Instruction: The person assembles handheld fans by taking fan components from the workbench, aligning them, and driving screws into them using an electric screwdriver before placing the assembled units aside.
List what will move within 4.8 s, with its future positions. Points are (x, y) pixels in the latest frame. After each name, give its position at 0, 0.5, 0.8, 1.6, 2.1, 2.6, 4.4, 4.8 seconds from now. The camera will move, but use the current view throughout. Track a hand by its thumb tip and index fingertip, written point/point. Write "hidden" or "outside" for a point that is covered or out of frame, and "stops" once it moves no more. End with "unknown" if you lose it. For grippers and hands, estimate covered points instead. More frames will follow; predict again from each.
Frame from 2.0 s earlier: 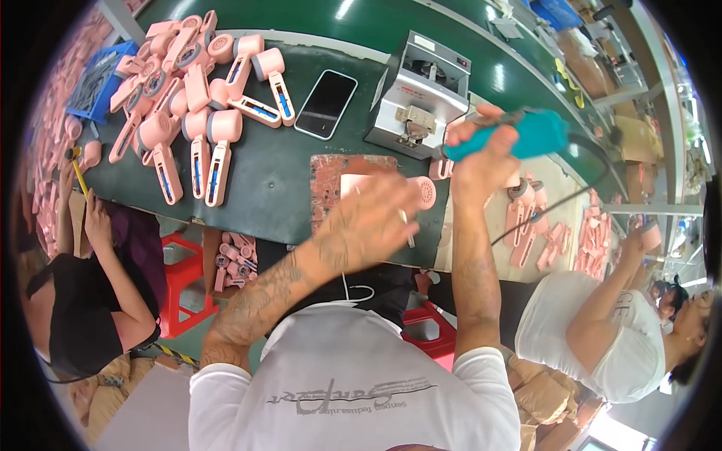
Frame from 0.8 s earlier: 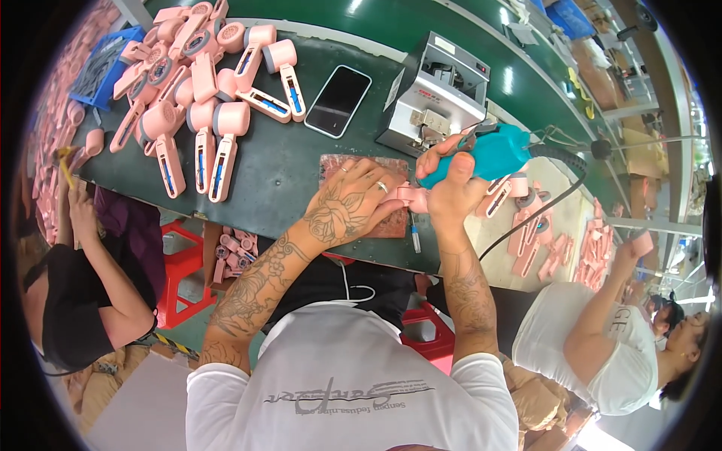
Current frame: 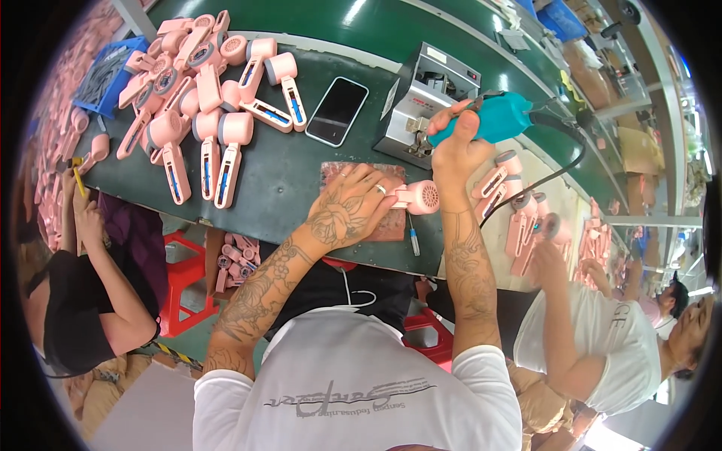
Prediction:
teal electric screwdriver: (487, 121) (518, 199) (515, 221) (490, 172) (475, 171) (510, 216) (488, 266) (499, 291)
pink handheld fan: (400, 197) (401, 203) (402, 194) (402, 194) (400, 197) (405, 203) (125, 105) hidden
left hand: (390, 203)/(390, 187) (407, 189)/(399, 173) (404, 188)/(402, 171) (405, 181)/(399, 172) (399, 187)/(398, 172) (410, 206)/(395, 188) (128, 120)/(117, 115) (487, 196)/(484, 182)
right hand: (471, 112)/(454, 107) (524, 207)/(484, 166) (523, 231)/(482, 185) (464, 171)/(446, 154) (431, 178)/(421, 173) (504, 217)/(480, 188) (485, 283)/(460, 246) (490, 308)/(468, 271)

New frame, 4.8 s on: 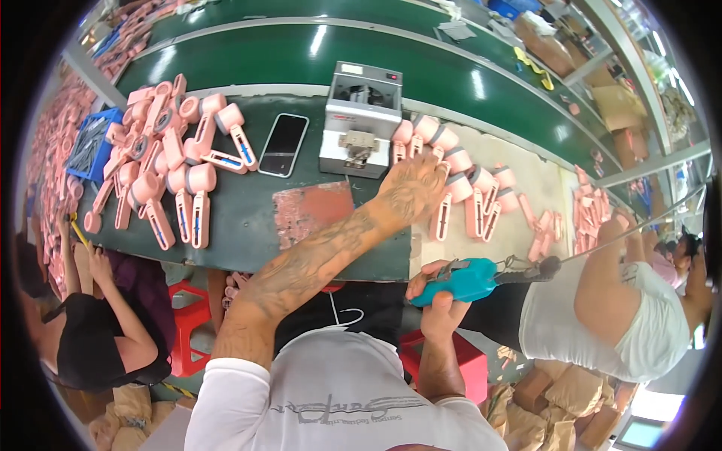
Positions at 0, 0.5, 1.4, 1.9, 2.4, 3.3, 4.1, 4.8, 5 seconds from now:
teal electric screwdriver: (460, 282) (469, 288) (430, 204) (401, 110) (403, 144) (388, 144) (415, 158) (400, 167) (400, 163)
pink handheld fan: (434, 144) (440, 142) (349, 219) (343, 208) (339, 205) (335, 207) (340, 206) (340, 203) (325, 204)
left hand: (443, 190)/(436, 176) (447, 161)/(432, 150) (352, 227)/(350, 214) (351, 220)/(346, 200) (348, 215)/(344, 192) (348, 216)/(336, 196) (343, 212)/(344, 193) (345, 212)/(345, 195) (340, 208)/(336, 191)
right hand: (447, 300)/(428, 267) (458, 308)/(441, 272) (434, 217)/(395, 180) (381, 109)/(375, 110) (383, 145)/(371, 142) (366, 148)/(361, 152) (392, 156)/(377, 149) (372, 177)/(368, 176) (368, 171)/(365, 171)

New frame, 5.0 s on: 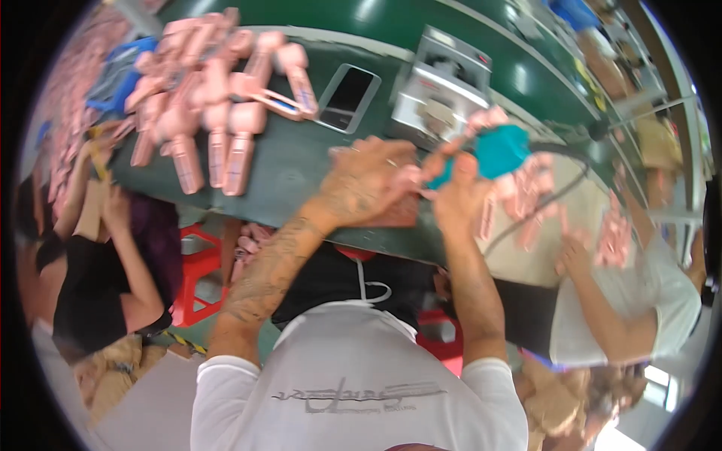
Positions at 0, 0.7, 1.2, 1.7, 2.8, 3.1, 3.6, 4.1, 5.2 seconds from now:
teal electric screwdriver: (487, 156) (515, 271) (515, 306) (519, 284) (515, 202) (517, 199) (513, 197) (514, 197) (503, 110)
pink handheld fan: (408, 177) (133, 132) (143, 127) stops
pink handheld fan: (491, 207) (491, 207) (505, 205) (488, 222) (426, 210) (426, 211) (425, 211) (426, 214) (422, 188)
left hand: (414, 184)/(412, 165) (141, 122)/(140, 119) (500, 222)/(486, 209) (465, 227)/(467, 212) (418, 215)/(415, 195) (419, 217)/(414, 199) (419, 216)/(410, 203) (418, 219)/(408, 205) (419, 202)/(419, 174)
right hand: (455, 155)/(447, 152) (507, 276)/(481, 253) (506, 325)/(481, 285) (510, 301)/(488, 262) (507, 215)/(472, 171) (509, 216)/(475, 168) (494, 209)/(467, 163) (496, 209)/(468, 162) (480, 104)/(467, 99)

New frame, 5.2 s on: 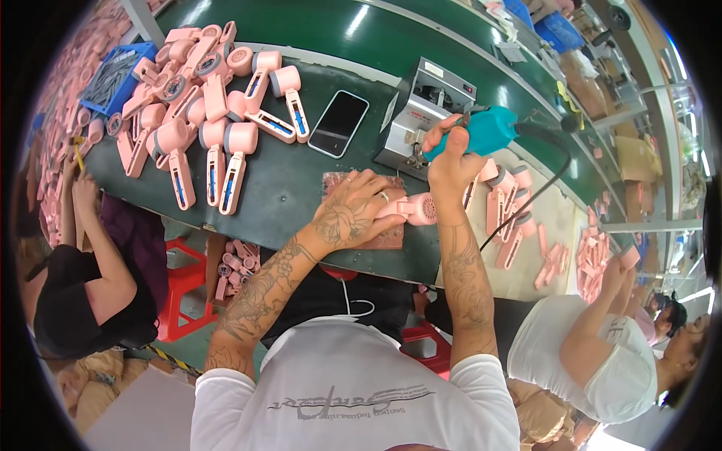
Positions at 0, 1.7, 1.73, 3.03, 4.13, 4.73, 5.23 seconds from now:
teal electric screwdriver: (478, 133) (471, 132) (474, 140) (502, 248) (492, 308) (491, 282) (513, 180)
pink handheld fan: (402, 209) (399, 208) (399, 208) (392, 236) hidden hidden hidden
pink handheld fan: hidden hidden hidden hidden (480, 175) (467, 217) (406, 210)
left hand: (398, 221)/(398, 194) (393, 215)/(394, 194) (392, 214)/(392, 195) (380, 244)/(390, 230) (473, 186)/(471, 174) (452, 226)/(450, 211) (400, 212)/(401, 191)
right hand: (457, 129)/(444, 123) (455, 127)/(438, 131) (455, 129)/(436, 135) (510, 251)/(474, 221) (484, 326)/(463, 289) (480, 287)/(472, 263) (504, 178)/(475, 157)

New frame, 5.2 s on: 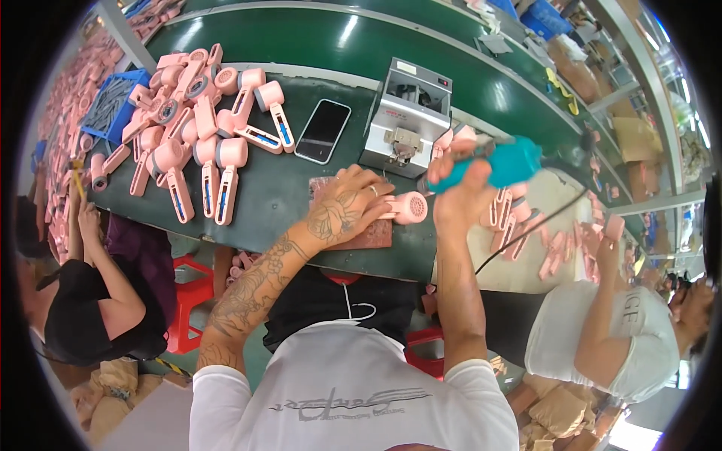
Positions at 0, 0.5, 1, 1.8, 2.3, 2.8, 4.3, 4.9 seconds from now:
teal electric screwdriver: (494, 166) (448, 122) (458, 154) (472, 130) (465, 142) (456, 175) (480, 281) (490, 291)
pink handheld fan: (479, 154) (479, 154) (479, 154) (479, 154) (479, 154) (479, 154) (479, 154) (460, 150)
left hand: (389, 211)/(389, 190) (387, 214)/(384, 188) (388, 216)/(385, 188) (387, 214)/(384, 188) (380, 208)/(388, 188) (377, 210)/(385, 190) (368, 180)/(367, 160) (462, 165)/(456, 153)
right hand: (482, 165)/(455, 148) (434, 118)/(420, 121) (434, 155)/(420, 148) (448, 121)/(433, 117) (444, 135)/(428, 134) (437, 176)/(421, 170) (472, 300)/(443, 264) (483, 311)/(455, 277)

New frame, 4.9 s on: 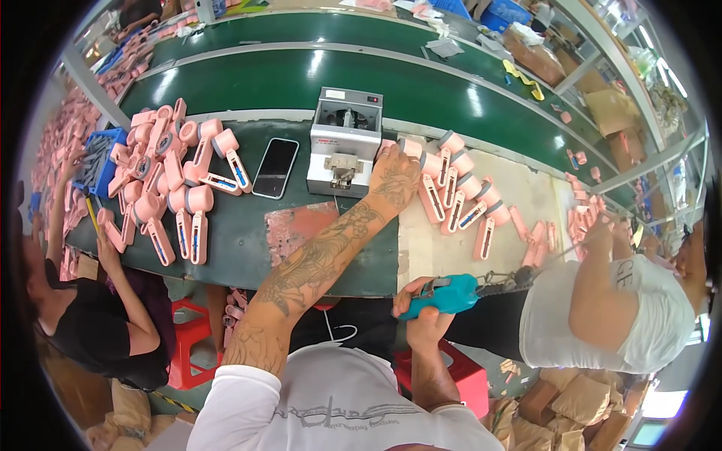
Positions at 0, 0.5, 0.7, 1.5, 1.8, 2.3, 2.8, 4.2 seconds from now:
teal electric screwdriver: (443, 297) (423, 275) (422, 247) (369, 135) (383, 165) (377, 170) (382, 134) (385, 188)
pink handheld fan: (406, 161) (347, 229) (342, 227) (333, 227) stops
left hand: (414, 176)/(407, 165) (340, 243)/(342, 227) (340, 241)/(337, 227) (339, 238)/(333, 216) (340, 235)/(331, 213) (340, 238)/(331, 217) (334, 232)/(333, 213) (334, 230)/(334, 215)
right hand: (433, 317)/(409, 287) (412, 292)/(390, 265) (412, 259)/(383, 234) (349, 138)/(347, 142) (362, 168)/(355, 165) (353, 175)/(349, 177) (358, 137)/(354, 136) (357, 195)/(355, 195)

